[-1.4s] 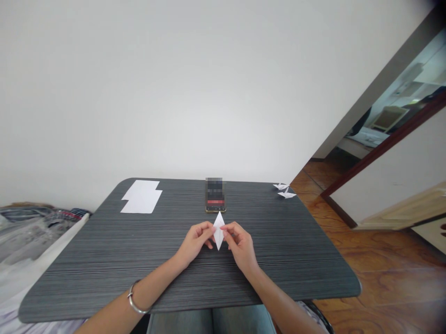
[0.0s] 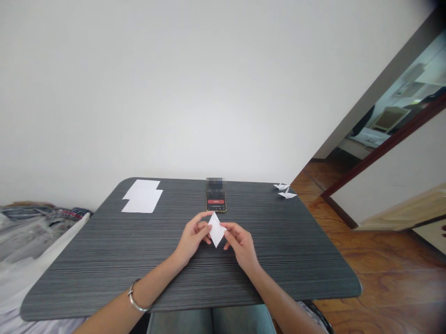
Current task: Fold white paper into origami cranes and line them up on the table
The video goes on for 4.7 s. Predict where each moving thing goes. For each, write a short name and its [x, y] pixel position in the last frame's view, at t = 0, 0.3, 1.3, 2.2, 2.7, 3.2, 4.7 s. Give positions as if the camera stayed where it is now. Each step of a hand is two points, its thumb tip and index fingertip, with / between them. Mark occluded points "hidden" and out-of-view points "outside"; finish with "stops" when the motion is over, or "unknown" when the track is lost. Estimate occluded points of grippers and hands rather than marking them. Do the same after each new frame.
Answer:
left hand: [215, 226]/[214, 215] [216, 226]/[219, 225] [219, 236]/[221, 226] [217, 230]/[222, 225] [221, 237]/[223, 228] [224, 245]/[224, 225] [216, 235]/[220, 230]
right hand: [225, 231]/[220, 226] [224, 232]/[221, 226] [227, 229]/[225, 227] [225, 235]/[224, 221] [224, 235]/[223, 227] [224, 234]/[224, 231] [220, 237]/[219, 236]

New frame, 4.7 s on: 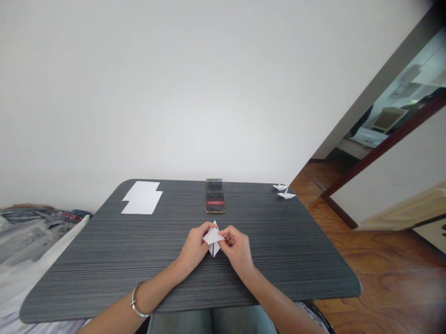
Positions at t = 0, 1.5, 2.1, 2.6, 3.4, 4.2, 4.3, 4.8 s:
partly folded white origami paper: [214, 238] [212, 233] [219, 226] [215, 230] [214, 232] [216, 231] stops
left hand: [215, 236]/[219, 231] [220, 237]/[218, 224] [207, 236]/[214, 216] [218, 237]/[219, 218] [215, 230]/[221, 221] [212, 227]/[215, 222] [211, 228]/[215, 223] [208, 227]/[213, 223]
right hand: [219, 239]/[218, 238] [212, 245]/[217, 244] [225, 233]/[222, 236] [224, 235]/[219, 236] [223, 236]/[219, 241] [226, 234]/[224, 239] stops

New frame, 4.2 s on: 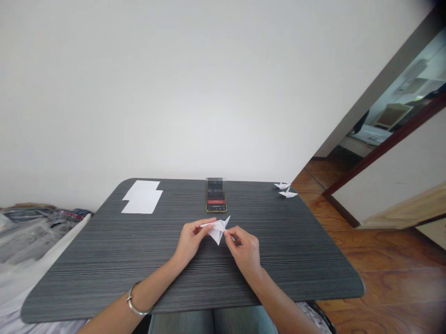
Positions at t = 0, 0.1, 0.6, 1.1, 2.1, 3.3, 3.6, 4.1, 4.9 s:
left hand: [214, 226]/[217, 221] [213, 227]/[217, 221] [209, 226]/[214, 222] [203, 219]/[215, 220] [219, 235]/[221, 223] [224, 241]/[226, 228] [223, 249]/[228, 227] [224, 239]/[225, 233] [220, 237]/[221, 222]
right hand: [228, 233]/[226, 239] [228, 232]/[225, 238] [230, 232]/[228, 237] [230, 231]/[229, 237] [221, 233]/[219, 235] [217, 237]/[216, 238] [219, 236]/[219, 239] [216, 241]/[213, 240] [216, 240]/[213, 238]

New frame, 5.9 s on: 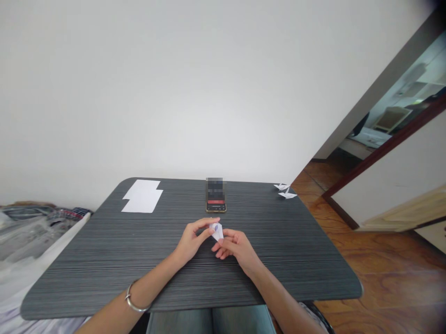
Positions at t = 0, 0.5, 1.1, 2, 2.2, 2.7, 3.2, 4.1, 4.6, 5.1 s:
right hand: [216, 239]/[213, 236] [215, 241]/[211, 237] [214, 242]/[210, 238] [216, 236]/[212, 238] [219, 233]/[221, 223] [222, 231]/[223, 230] [222, 233]/[224, 230] [223, 234]/[224, 233] stops

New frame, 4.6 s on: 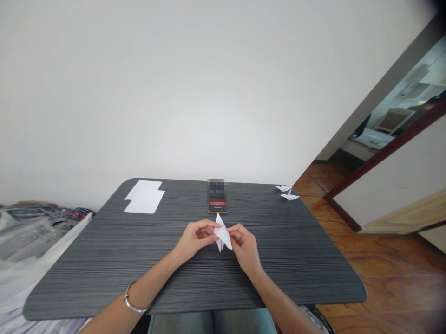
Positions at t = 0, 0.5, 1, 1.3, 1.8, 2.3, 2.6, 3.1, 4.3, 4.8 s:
partly folded white origami paper: [222, 233] [220, 233] [221, 235] [221, 236] [220, 236] [219, 240] stops

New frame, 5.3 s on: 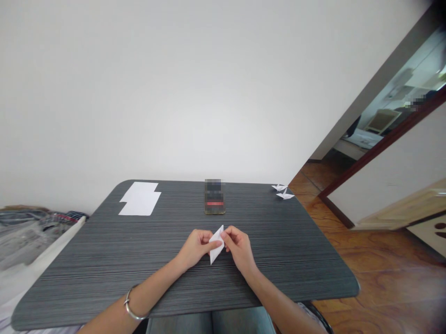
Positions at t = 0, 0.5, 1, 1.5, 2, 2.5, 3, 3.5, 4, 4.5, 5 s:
left hand: [224, 243]/[213, 249] [226, 250]/[215, 254] [225, 244]/[221, 254] [224, 244]/[220, 254] [225, 245]/[221, 255] [222, 242]/[220, 254] [215, 229]/[216, 249] [217, 232]/[213, 246] [220, 235]/[214, 245] [218, 234]/[211, 244] [218, 233]/[212, 240]
right hand: [220, 233]/[222, 242] [221, 232]/[224, 242] [225, 228]/[226, 241] [224, 229]/[221, 232] [226, 228]/[225, 245] [222, 231]/[224, 240] [226, 229]/[228, 241] [221, 233]/[224, 244] stops

